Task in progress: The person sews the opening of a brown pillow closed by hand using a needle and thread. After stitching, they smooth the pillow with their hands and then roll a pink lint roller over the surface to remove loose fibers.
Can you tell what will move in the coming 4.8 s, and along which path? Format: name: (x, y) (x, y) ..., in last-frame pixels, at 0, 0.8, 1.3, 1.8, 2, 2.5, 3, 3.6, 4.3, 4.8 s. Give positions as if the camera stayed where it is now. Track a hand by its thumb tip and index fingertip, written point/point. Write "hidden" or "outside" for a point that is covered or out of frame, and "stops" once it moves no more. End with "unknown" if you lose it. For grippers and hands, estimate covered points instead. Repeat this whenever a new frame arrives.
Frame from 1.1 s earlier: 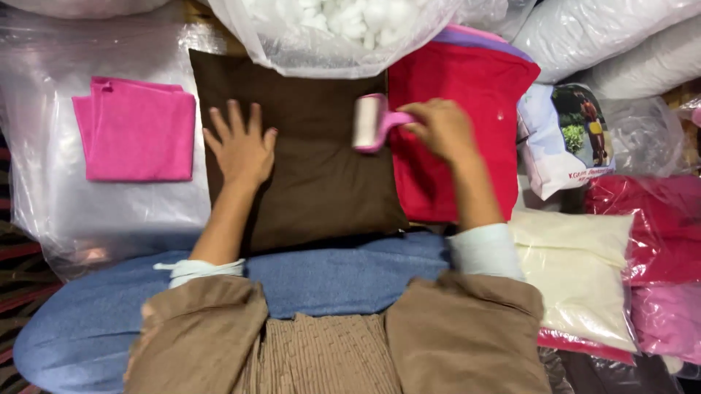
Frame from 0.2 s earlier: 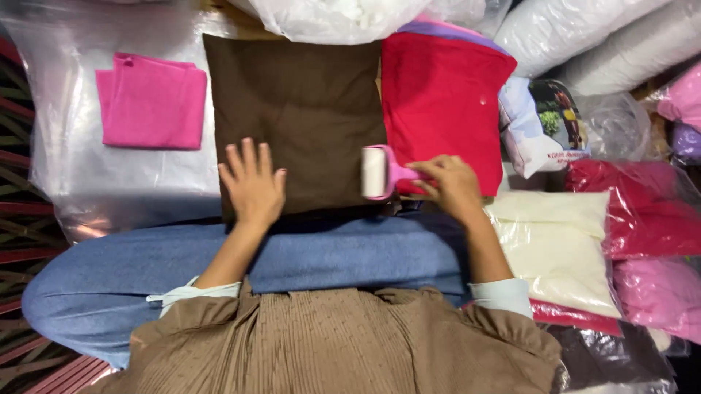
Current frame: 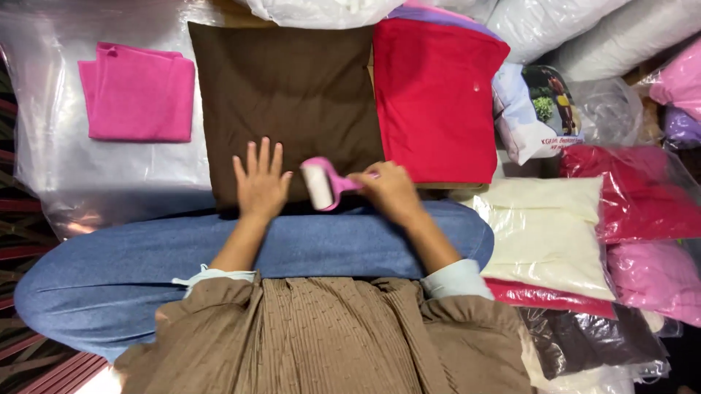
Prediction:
pink lint roller: (332, 183) (321, 187) (338, 180) (399, 164) (329, 161) (310, 121) (318, 77) (365, 44) (364, 55) (381, 113)
left hand: (290, 175)/(279, 146) (285, 157)/(269, 131) (270, 160)/(256, 133) (270, 162)/(248, 139) (291, 145)/(270, 119) (274, 127)/(259, 103) (270, 102)/(255, 76) (229, 66)/(209, 41) (255, 71)/(239, 48) (261, 137)/(242, 115)
right hand: (362, 189)/(355, 179) (351, 195)/(344, 182) (368, 186)/(362, 175) (425, 173)/(421, 160) (360, 167)/(355, 154) (341, 137)/(334, 122) (347, 94)/(349, 83) (400, 62)/(397, 47) (394, 74)/(390, 59) (411, 128)/(408, 113)

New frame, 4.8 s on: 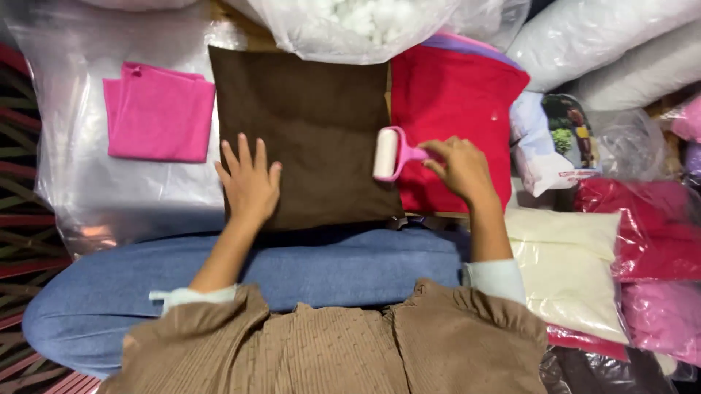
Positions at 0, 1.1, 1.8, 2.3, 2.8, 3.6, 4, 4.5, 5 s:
brown pillow: (307, 142) (307, 142) (307, 142) (318, 149) (321, 141) (320, 142) (320, 142) (356, 158) (627, 119)
pink lint roller: (400, 154) (364, 153) (421, 100) (417, 106) stops
left hand: (278, 166)/(259, 143) (289, 153)/(272, 127) (290, 114)/(274, 89) (289, 120)/(290, 102) (249, 131)/(212, 109) (318, 158)/(298, 126) (287, 146)/(255, 123) (311, 152)/(308, 146) (557, 124)/(564, 106)
right hand: (428, 165)/(426, 150) (391, 156)/(387, 144) (437, 123)/(445, 103) (352, 135)/(377, 114) (374, 181)/(407, 149) (332, 155)/(346, 126) (338, 148)/(353, 123) (381, 166)/(386, 154) (659, 158)/(679, 141)

